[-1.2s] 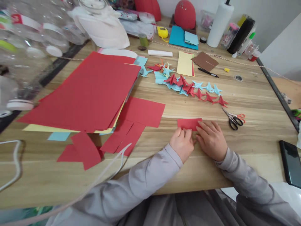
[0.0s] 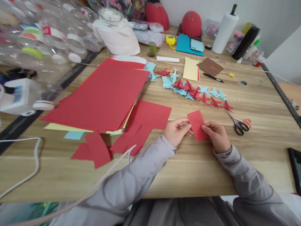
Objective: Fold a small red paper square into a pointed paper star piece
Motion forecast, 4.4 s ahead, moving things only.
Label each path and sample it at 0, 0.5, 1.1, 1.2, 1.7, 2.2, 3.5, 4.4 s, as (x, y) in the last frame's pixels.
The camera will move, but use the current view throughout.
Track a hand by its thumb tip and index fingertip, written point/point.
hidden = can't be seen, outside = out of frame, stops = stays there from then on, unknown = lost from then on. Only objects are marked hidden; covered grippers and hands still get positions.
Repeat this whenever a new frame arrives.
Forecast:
small red folded paper: (198, 126) (198, 135) (200, 143) (199, 146) (196, 141) (198, 141) (197, 142) (196, 142)
left hand: (196, 125)/(192, 122) (198, 130)/(194, 134) (199, 132)/(194, 134) (199, 134)/(196, 134) (198, 133)/(196, 135) (195, 134)/(196, 139) (194, 134)/(195, 140) (195, 136)/(195, 142)
right hand: (202, 126)/(201, 128) (200, 128)/(199, 130) (197, 133)/(199, 137) (196, 138)/(198, 139) (197, 136)/(197, 139) (200, 134)/(200, 138) stops

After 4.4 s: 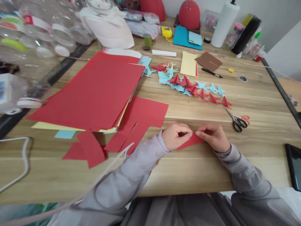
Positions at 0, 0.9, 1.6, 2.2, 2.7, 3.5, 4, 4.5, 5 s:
small red folded paper: (193, 139) (200, 130) (194, 136) (200, 130) (196, 130) (190, 126) (199, 119) (193, 127) (197, 128)
left hand: (193, 134)/(193, 139) (187, 124)/(187, 132) (193, 130)/(196, 134) (188, 125)/(189, 130) (192, 127)/(191, 132) (184, 118)/(184, 120) (182, 113)/(179, 117) (194, 124)/(191, 124) (195, 126)/(193, 126)
right hand: (196, 133)/(198, 136) (209, 120)/(210, 125) (196, 130)/(197, 132) (206, 122)/(208, 124) (202, 125)/(203, 127) (209, 122)/(210, 124) (207, 120)/(210, 125) (192, 145)/(191, 137) (199, 127)/(199, 128)

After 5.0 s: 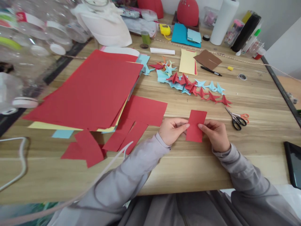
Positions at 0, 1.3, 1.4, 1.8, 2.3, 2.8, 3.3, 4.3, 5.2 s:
small red folded paper: (196, 126) (194, 124) (194, 123) (196, 122) (194, 127) (193, 134) (193, 135) (192, 136) (194, 129)
left hand: (194, 125)/(192, 125) (185, 125)/(192, 125) (185, 125)/(192, 125) (194, 128)/(193, 129) (192, 127)/(189, 121) (193, 128)/(194, 128) (192, 127)/(194, 129) (191, 127)/(194, 129) (197, 130)/(188, 131)
right hand: (198, 126)/(198, 126) (202, 123)/(199, 126) (202, 123)/(200, 120) (196, 131)/(198, 124) (195, 131)/(199, 127) (195, 130)/(195, 128) (194, 129)/(194, 129) (193, 131)/(193, 130) (197, 125)/(197, 125)

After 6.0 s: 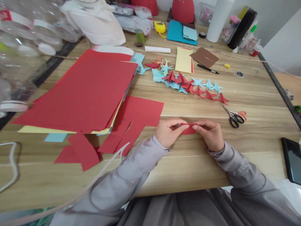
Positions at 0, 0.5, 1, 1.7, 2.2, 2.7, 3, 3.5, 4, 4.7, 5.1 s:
small red folded paper: (189, 129) (189, 129) (188, 131) (188, 132) (188, 134) (189, 133) (189, 133) (188, 136) (190, 133) (191, 130) (191, 129)
left hand: (189, 125)/(189, 126) (188, 125)/(189, 128) (190, 126)/(190, 128) (189, 127)/(190, 129) (192, 129)/(186, 130) (190, 122)/(183, 130) (193, 127)/(190, 133) (192, 129)/(189, 136) (190, 126)/(179, 135) (192, 126)/(182, 139) (191, 122)/(189, 127)
right hand: (192, 127)/(193, 126) (193, 128)/(193, 126) (192, 128)/(192, 128) (191, 129)/(192, 128) (192, 129)/(192, 131) (193, 127)/(195, 128) (193, 127)/(194, 128) (191, 130)/(192, 133) (193, 126)/(194, 128) (194, 124)/(195, 127) (195, 122)/(196, 126)

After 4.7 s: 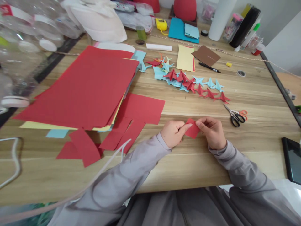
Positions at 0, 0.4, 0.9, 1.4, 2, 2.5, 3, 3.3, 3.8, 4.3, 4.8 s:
small red folded paper: (192, 128) (191, 127) (192, 139) (197, 132) (196, 131) (187, 133) (185, 130) (192, 138) (197, 131) (196, 130) (192, 134)
left hand: (193, 124)/(183, 137) (192, 120)/(190, 126) (192, 128)/(189, 138) (189, 128)/(188, 137) (193, 127)/(192, 128) (190, 123)/(188, 128) (189, 122)/(187, 125) (192, 130)/(191, 136) (189, 129)/(191, 134) (191, 126)/(191, 127) (191, 127)/(191, 131)
right hand: (195, 122)/(196, 126) (196, 121)/(197, 125) (192, 126)/(193, 130) (198, 120)/(200, 125) (199, 119)/(200, 124) (193, 129)/(193, 132) (193, 125)/(193, 128) (193, 128)/(193, 131) (200, 119)/(202, 123) (198, 120)/(199, 124) (194, 125)/(196, 128)

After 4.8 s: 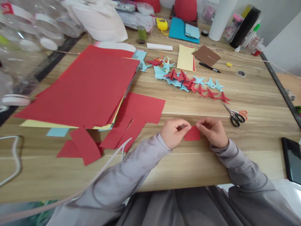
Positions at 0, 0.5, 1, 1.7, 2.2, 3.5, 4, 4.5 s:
small red folded paper: (192, 133) (192, 131) (194, 125) (191, 132) (190, 136) (188, 127) (189, 129) (192, 134)
left hand: (191, 126)/(191, 130) (190, 125)/(190, 129) (190, 120)/(187, 121) (192, 125)/(192, 126) (193, 127)/(192, 130) (190, 119)/(188, 121) (191, 119)/(190, 124) (196, 128)/(193, 133)
right hand: (195, 125)/(196, 128) (198, 123)/(198, 127) (203, 116)/(199, 120) (194, 128)/(194, 130) (193, 130)/(193, 134) (194, 125)/(195, 125) (195, 124)/(196, 127) (193, 125)/(194, 127)

